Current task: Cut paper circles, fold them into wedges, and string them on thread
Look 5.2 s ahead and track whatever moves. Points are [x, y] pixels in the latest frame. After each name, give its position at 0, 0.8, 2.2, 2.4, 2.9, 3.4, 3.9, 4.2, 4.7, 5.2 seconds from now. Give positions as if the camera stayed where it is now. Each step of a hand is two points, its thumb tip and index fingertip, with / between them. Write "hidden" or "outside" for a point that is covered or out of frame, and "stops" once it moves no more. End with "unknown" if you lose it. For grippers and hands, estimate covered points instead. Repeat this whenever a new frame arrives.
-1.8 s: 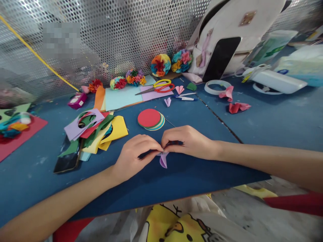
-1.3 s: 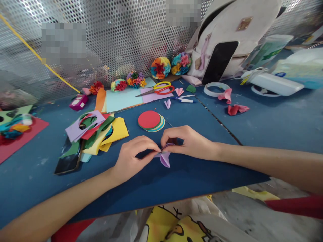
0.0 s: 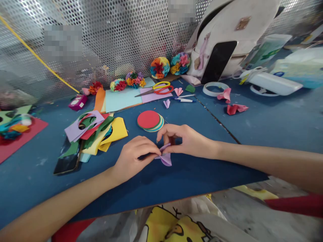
folded lilac paper circle: [165, 157] [163, 151] [161, 149] [161, 150] [161, 147] [159, 145] [159, 143] [159, 145] [159, 149] [158, 143]
left hand: [161, 152]/[162, 156] [158, 149]/[159, 153] [156, 149]/[156, 154] [157, 150]/[157, 153] [157, 148]/[156, 150] [155, 146]/[155, 148] [155, 145]/[152, 136] [156, 144]/[157, 143] [156, 144]/[159, 144] [160, 148]/[156, 141]
right hand: [161, 151]/[159, 142] [161, 146]/[160, 141] [163, 149]/[166, 151] [163, 150]/[169, 152] [163, 152]/[169, 149] [161, 148]/[171, 146] [161, 139]/[173, 145] [160, 143]/[170, 148] [161, 143]/[173, 150] [162, 144]/[170, 151]

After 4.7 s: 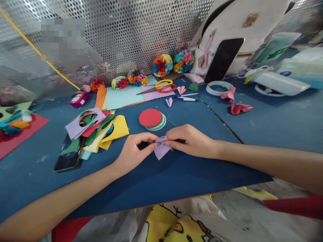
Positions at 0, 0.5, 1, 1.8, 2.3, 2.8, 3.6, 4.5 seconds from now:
folded lilac paper circle: [161, 147] [160, 142] [160, 140] [159, 142] [160, 145] [162, 139] [157, 144] [159, 146]
left hand: [159, 142]/[161, 143] [162, 146]/[159, 140] [160, 144]/[159, 143] [161, 144]/[160, 149] [162, 146]/[156, 162] [155, 141]/[159, 133] [154, 138]/[158, 125] [154, 143]/[157, 144]
right hand: [163, 142]/[176, 149] [164, 142]/[172, 150] [163, 146]/[167, 150] [164, 143]/[176, 151] [164, 147]/[174, 156] [165, 141]/[181, 148] [165, 150]/[162, 155] [172, 124]/[172, 124]

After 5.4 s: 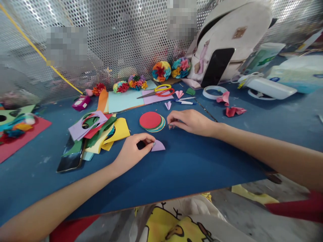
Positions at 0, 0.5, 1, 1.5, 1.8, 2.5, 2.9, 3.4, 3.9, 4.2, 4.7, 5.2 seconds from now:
folded lilac paper circle: [158, 146] [158, 146] [157, 148] [158, 147] [158, 148] [158, 151] [158, 151] [158, 151] [160, 150] [161, 151] [161, 152] [163, 153]
long thin needle: [170, 125] [161, 141] [160, 142] [160, 142] [159, 143] [159, 141] [159, 143] [159, 146] hidden hidden hidden hidden
left hand: [152, 144]/[155, 144] [153, 143]/[157, 144] [155, 144]/[157, 146] [155, 143]/[157, 147] [158, 145]/[157, 146] [154, 142]/[154, 149] [158, 145]/[154, 152] [162, 149]/[153, 153] [160, 153]/[157, 151] [158, 149]/[156, 154] [160, 152]/[155, 154] [158, 153]/[157, 155]
right hand: [170, 125]/[169, 127] [167, 137]/[164, 139] [165, 137]/[163, 140] [165, 139]/[163, 140] [164, 140]/[163, 141] [165, 137]/[162, 139] [164, 139]/[162, 140] [162, 144]/[162, 145] [163, 144]/[164, 149] [163, 144]/[163, 148] [163, 148]/[164, 152] [165, 148]/[166, 152]

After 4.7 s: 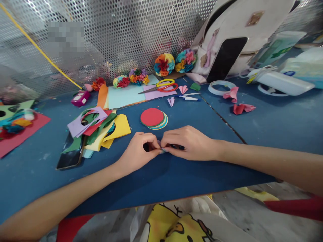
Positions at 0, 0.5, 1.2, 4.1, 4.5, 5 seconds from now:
folded lilac paper circle: [163, 151] [165, 152] [165, 152] [162, 148] [162, 146] [167, 156]
left hand: [162, 150]/[157, 153] [160, 151]/[159, 154] [163, 155]/[160, 152] [158, 155]/[158, 156] [154, 145]/[159, 141] [162, 153]/[165, 146]
right hand: [165, 146]/[166, 150] [167, 147]/[168, 151] [168, 147]/[171, 150] [185, 166]/[168, 164] [177, 145]/[168, 150] [175, 145]/[173, 153]

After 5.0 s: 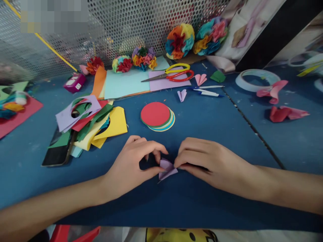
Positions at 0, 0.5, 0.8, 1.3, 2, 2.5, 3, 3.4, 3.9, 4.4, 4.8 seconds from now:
folded lilac paper circle: [167, 170] [164, 156] [165, 157] [168, 158] [165, 161] [163, 159] [166, 131] [166, 132] [169, 134] [172, 134] [171, 127]
long thin needle: hidden [179, 141] [176, 152] [174, 149] [172, 149] [172, 145] [169, 120] [170, 124] [175, 120] [178, 119] [181, 115]
left hand: [161, 164]/[167, 157] [156, 150]/[160, 153] [162, 151]/[164, 153] [164, 150]/[165, 158] [162, 149]/[162, 158] [160, 148]/[159, 157] [162, 123]/[160, 131] [163, 127]/[160, 133] [169, 129]/[164, 133] [173, 132]/[164, 123] [167, 124]/[167, 131]
right hand: [180, 159]/[176, 167] [190, 130]/[189, 134] [184, 147]/[179, 153] [178, 146]/[176, 150] [177, 144]/[173, 148] [179, 141]/[174, 144] [172, 115]/[172, 125] [173, 120]/[171, 128] [173, 121]/[170, 126] [169, 125]/[170, 128] [172, 119]/[172, 123]

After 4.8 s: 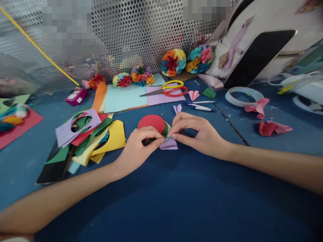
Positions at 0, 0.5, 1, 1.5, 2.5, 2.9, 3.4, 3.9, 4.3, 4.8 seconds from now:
folded lilac paper circle: [169, 143] [169, 143] [171, 143] [168, 144] [168, 147] [169, 141] [164, 136] [165, 135] [166, 139] [164, 142]
long thin needle: [178, 132] [176, 133] [177, 134] [178, 133] [176, 139] [182, 131] [188, 118] [174, 113] [177, 120] [177, 114]
left hand: [165, 140]/[165, 146] [167, 142]/[160, 147] [166, 140]/[165, 144] [165, 140]/[161, 145] [164, 142]/[163, 146] [167, 143]/[167, 138] [161, 139]/[158, 137] [163, 141]/[160, 137] [167, 146]/[164, 142] [165, 141]/[159, 134]
right hand: [170, 135]/[170, 139] [168, 138]/[169, 140] [171, 136]/[172, 142] [170, 136]/[170, 140] [172, 138]/[173, 144] [172, 132]/[178, 138] [193, 101]/[198, 117] [186, 118]/[181, 129] [173, 138]/[170, 135] [180, 131]/[172, 131]

